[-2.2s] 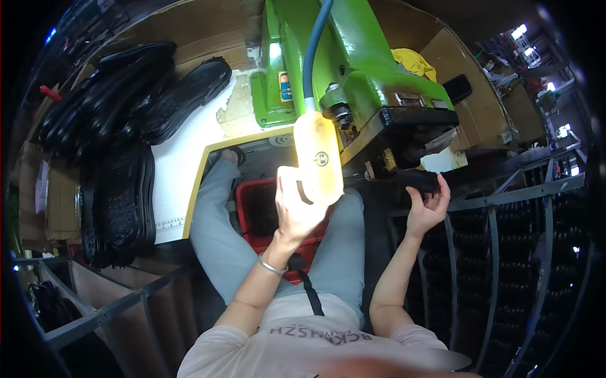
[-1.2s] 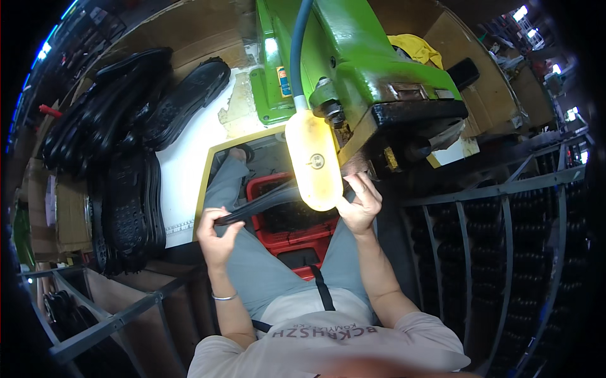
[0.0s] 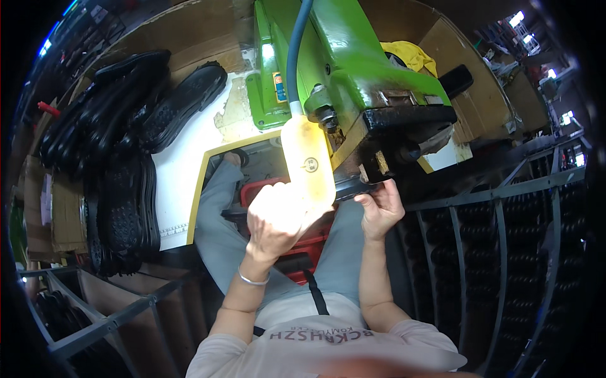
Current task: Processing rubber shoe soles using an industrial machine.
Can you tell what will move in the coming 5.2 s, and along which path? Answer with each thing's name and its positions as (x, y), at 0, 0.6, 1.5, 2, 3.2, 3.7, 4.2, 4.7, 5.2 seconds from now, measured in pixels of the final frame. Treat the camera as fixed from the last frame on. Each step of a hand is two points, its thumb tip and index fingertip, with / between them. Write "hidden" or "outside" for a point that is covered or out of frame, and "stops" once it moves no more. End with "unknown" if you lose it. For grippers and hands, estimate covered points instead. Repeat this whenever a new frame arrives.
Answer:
black rubber shoe sole: (303, 198) (321, 192) (351, 186) (295, 197) (413, 76) (395, 59) stops
black rubber shoe sole: (186, 104) (186, 104) (186, 104) (186, 104) (173, 124) (176, 115) (279, 230) (334, 186) (282, 200)
left hand: (324, 207)/(306, 193) (292, 208)/(270, 200) (318, 204)/(295, 189) (243, 225)/(227, 213) (163, 148)/(158, 138) (158, 155)/(155, 154) (226, 231)/(229, 238) (309, 205)/(288, 191) (253, 216)/(234, 204)
right hand: (352, 194)/(377, 170) (316, 200)/(337, 176) (379, 183)/(394, 174) (318, 198)/(348, 168) (418, 80)/(424, 70) (406, 130)/(414, 119) (337, 212)/(347, 164) (378, 175)/(407, 141) (326, 194)/(363, 157)

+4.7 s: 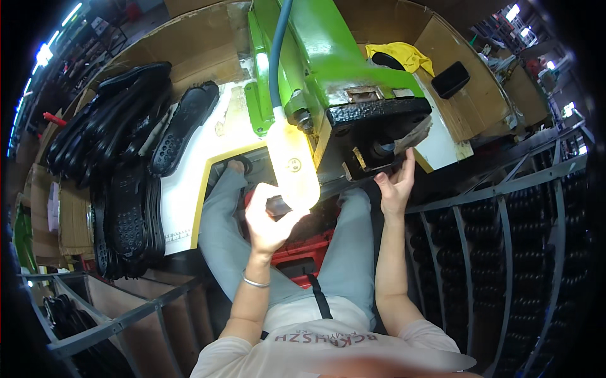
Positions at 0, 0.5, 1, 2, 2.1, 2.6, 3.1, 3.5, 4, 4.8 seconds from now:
black rubber shoe sole: (331, 187) (278, 201) (299, 206) (313, 205) (313, 205) (328, 200) (334, 200) (339, 194) (325, 197) (344, 190)
left hand: (307, 207)/(286, 193) (254, 218)/(235, 207) (306, 209)/(294, 201) (303, 207)/(297, 198) (307, 206)/(301, 196) (323, 206)/(311, 192) (328, 201)/(317, 192) (308, 202)/(294, 186) (322, 211)/(304, 195) (314, 196)/(305, 188)
right hand: (375, 175)/(404, 141) (323, 195)/(360, 159) (303, 201)/(336, 174) (321, 193)/(335, 181) (322, 192)/(335, 181) (332, 217)/(332, 204) (336, 221)/(337, 211) (374, 202)/(391, 188) (360, 197)/(368, 176) (374, 190)/(395, 178)

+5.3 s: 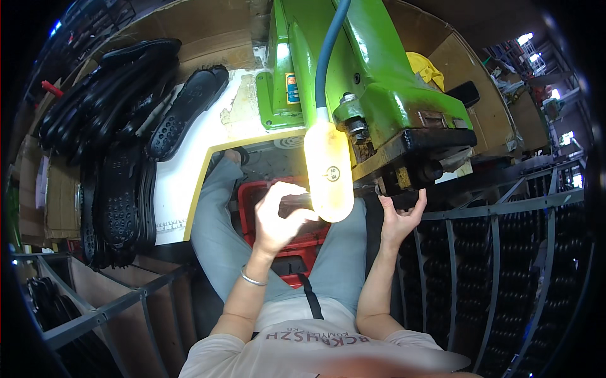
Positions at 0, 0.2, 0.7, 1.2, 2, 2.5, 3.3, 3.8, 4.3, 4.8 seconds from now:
black rubber shoe sole: (358, 197) (356, 193) (293, 205) (315, 204) (330, 195) (343, 194) (342, 198) (359, 193) (360, 198) (339, 192)
left hand: (307, 205)/(296, 191) (312, 201)/(299, 191) (257, 216)/(235, 206) (292, 212)/(282, 197) (319, 206)/(303, 190) (328, 204)/(306, 184) (302, 226)/(281, 201) (308, 212)/(289, 193) (319, 218)/(302, 195) (276, 212)/(263, 191)
right hand: (381, 193)/(415, 181) (382, 193)/(418, 179) (342, 201)/(375, 174) (320, 203)/(345, 179) (362, 197)/(359, 183) (372, 195)/(379, 185) (385, 193)/(399, 172) (401, 187)/(430, 169) (412, 197)/(433, 172) (378, 197)/(408, 168)

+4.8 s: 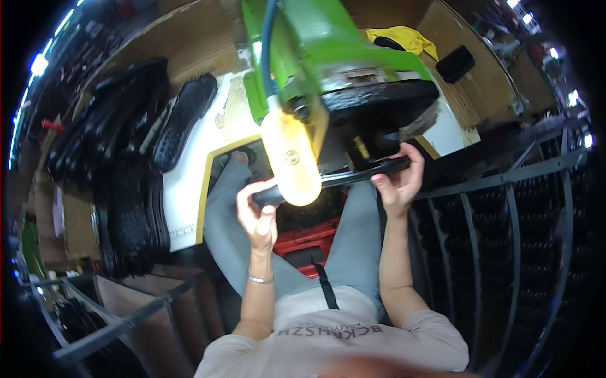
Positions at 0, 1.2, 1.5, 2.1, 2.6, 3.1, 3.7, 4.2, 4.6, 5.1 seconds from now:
black rubber shoe sole: (331, 179) (343, 57) (336, 42) hidden hidden hidden hidden hidden hidden hidden
black rubber shoe sole: (184, 120) (177, 162) (195, 191) (331, 184) (331, 185) (286, 198) (311, 189) (328, 188) (343, 178) (296, 192)
left hand: (273, 207)/(260, 189) (182, 196)/(170, 187) (197, 240)/(183, 236) (299, 214)/(284, 205) (299, 210)/(282, 194) (253, 222)/(239, 213) (300, 194)/(293, 179) (320, 195)/(307, 186) (314, 191)/(301, 176) (244, 211)/(228, 205)
right hand: (371, 178)/(400, 143) (337, 66)/(348, 61) (341, 63)/(347, 58) (377, 174)/(397, 145) (375, 167)/(396, 149) (340, 178)/(362, 158) (320, 186)/(336, 171) (348, 189)/(348, 175) (387, 170)/(407, 153) (349, 187)/(372, 159)

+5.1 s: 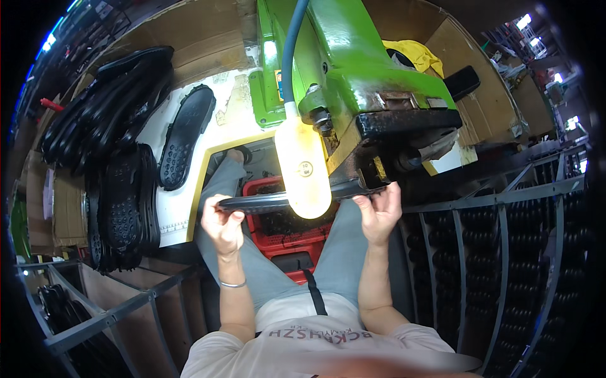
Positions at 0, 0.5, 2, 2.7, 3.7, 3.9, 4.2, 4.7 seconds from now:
black rubber shoe sole: (298, 197) (345, 190) (322, 192) (351, 192) (403, 197) (442, 96) (412, 74) (406, 59)
black rubber shoe sole: (187, 135) (187, 135) (187, 135) (187, 135) (187, 135) (176, 153) (191, 174) (328, 215)
left hand: (242, 210)/(226, 202) (301, 202)/(280, 189) (309, 199)/(297, 185) (303, 208)/(284, 186) (208, 188)/(192, 171) (192, 178)/(173, 166) (197, 210)/(187, 197) (292, 243)/(278, 230)
right hand: (352, 197)/(377, 171) (397, 190)/(427, 176) (318, 196)/(333, 174) (386, 188)/(401, 184) (397, 226)/(392, 194) (434, 116)/(431, 100) (415, 80)/(419, 81) (373, 201)/(384, 170)

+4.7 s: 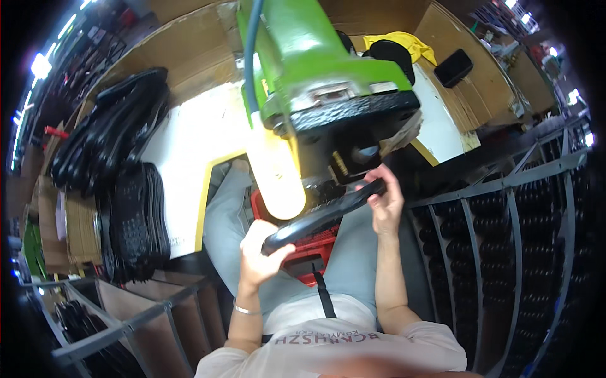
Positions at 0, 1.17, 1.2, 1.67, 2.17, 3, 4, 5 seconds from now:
black rubber shoe sole: (324, 215) (351, 180) (348, 180) (330, 189) (288, 206) (301, 222) (285, 201) (323, 189)
left hand: (293, 246)/(278, 235) (332, 205)/(296, 183) (333, 203)/(296, 182) (304, 215)/(284, 202) (266, 228)/(249, 222) (287, 252)/(273, 245) (259, 225)/(241, 212) (318, 203)/(309, 189)
right hand: (369, 198)/(378, 166) (395, 169)/(426, 138) (395, 166)/(426, 135) (366, 168)/(396, 132) (330, 193)/(366, 153) (338, 199)/(340, 203) (337, 188)/(367, 152) (326, 199)/(330, 183)

